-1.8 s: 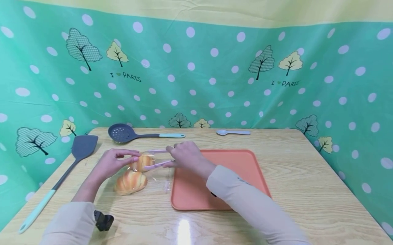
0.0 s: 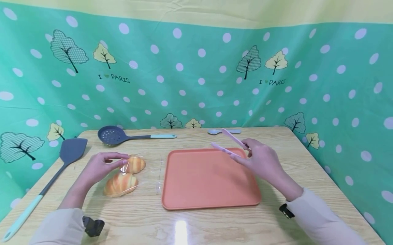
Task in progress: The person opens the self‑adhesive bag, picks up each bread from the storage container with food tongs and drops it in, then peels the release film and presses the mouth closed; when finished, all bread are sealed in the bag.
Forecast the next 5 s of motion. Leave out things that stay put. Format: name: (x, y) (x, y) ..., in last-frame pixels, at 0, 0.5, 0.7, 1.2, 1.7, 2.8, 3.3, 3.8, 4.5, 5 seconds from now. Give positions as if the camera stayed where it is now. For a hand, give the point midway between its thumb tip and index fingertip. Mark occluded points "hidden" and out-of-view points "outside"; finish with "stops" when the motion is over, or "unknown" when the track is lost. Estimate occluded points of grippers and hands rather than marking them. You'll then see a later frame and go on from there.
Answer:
lilac-tipped metal food tongs: (241, 150) (269, 154) (273, 157) (277, 166) (274, 169) hidden (270, 170) stops
right hand: (235, 153) (264, 157) (269, 162) (274, 170) (270, 172) (246, 151) (210, 156) (180, 162) (148, 176) (144, 183)

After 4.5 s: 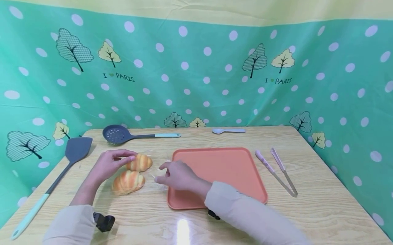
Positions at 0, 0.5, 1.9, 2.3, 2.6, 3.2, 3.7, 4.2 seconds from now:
striped croissant-shaped bread: (129, 182) (129, 182) (129, 185) (135, 183) stops
left hand: (132, 157) (132, 156) (143, 149) (150, 145) (153, 150) (154, 152) (154, 158) (149, 153)
right hand: (154, 176) (150, 182) (146, 193) (148, 194) (147, 193) (148, 193) (148, 192) (150, 187)

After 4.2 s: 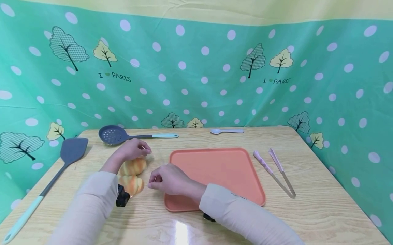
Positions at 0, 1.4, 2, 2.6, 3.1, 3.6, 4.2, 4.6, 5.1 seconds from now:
clear self-adhesive plastic bag: (133, 176) (135, 162) (137, 152) (136, 147) (135, 154) (134, 158) (133, 160) stops
striped croissant-shaped bread: (133, 166) (127, 154) (126, 148) (125, 146) (122, 156) (124, 161) (121, 165) stops
striped croissant-shaped bread: (131, 185) (146, 167) (148, 154) (149, 150) (146, 155) (146, 163) (145, 163) stops
left hand: (146, 154) (119, 132) (109, 127) (108, 123) (100, 134) (102, 139) (96, 141) stops
right hand: (146, 189) (154, 156) (158, 142) (155, 135) (159, 141) (155, 145) (155, 139) (155, 138) (154, 142)

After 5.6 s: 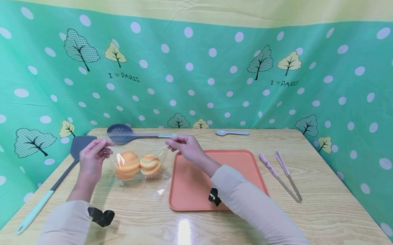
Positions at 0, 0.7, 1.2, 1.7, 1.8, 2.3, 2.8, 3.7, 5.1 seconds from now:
clear self-adhesive plastic bag: (138, 161) (139, 161) (141, 160) (142, 162) (142, 162) (143, 163) (144, 163) stops
striped croissant-shaped bread: (127, 165) (127, 165) (132, 162) (136, 163) stops
striped croissant-shaped bread: (150, 165) (150, 164) (154, 162) (158, 165) (158, 165) (160, 168) stops
left hand: (102, 142) (105, 137) (120, 134) (134, 135) (135, 135) (138, 137) (140, 139) (143, 139) (131, 137)
right hand: (163, 143) (166, 140) (143, 134) (136, 133) (136, 133) (138, 133) (140, 132) (143, 132) (160, 131)

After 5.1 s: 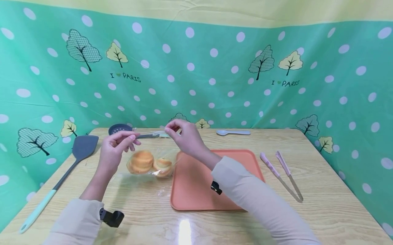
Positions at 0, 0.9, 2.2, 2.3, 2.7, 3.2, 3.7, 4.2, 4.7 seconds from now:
thin transparent release film strip: (154, 132) (172, 132) (208, 129) (212, 129) (222, 129) (229, 126) (231, 131) hidden hidden
left hand: (133, 136) (122, 136) (115, 138) (114, 138) (113, 137) (119, 136) (119, 134) stops
right hand: (162, 130) (187, 130) (229, 125) (233, 125) (244, 123) (252, 118) (240, 124) (219, 156) (217, 179)

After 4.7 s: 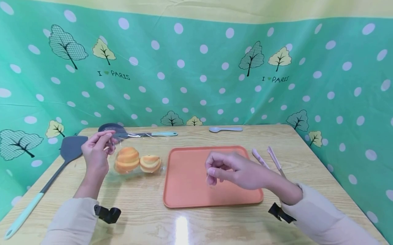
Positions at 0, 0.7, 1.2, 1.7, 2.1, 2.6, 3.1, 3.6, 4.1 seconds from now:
thin transparent release film strip: hidden (190, 217) (171, 227) (171, 231) (174, 229) (175, 231) (174, 237) (178, 228) (177, 230)
right hand: (207, 176) (187, 204) (169, 220) (167, 226) (164, 224) (170, 221) (173, 237) (161, 218) (153, 223)

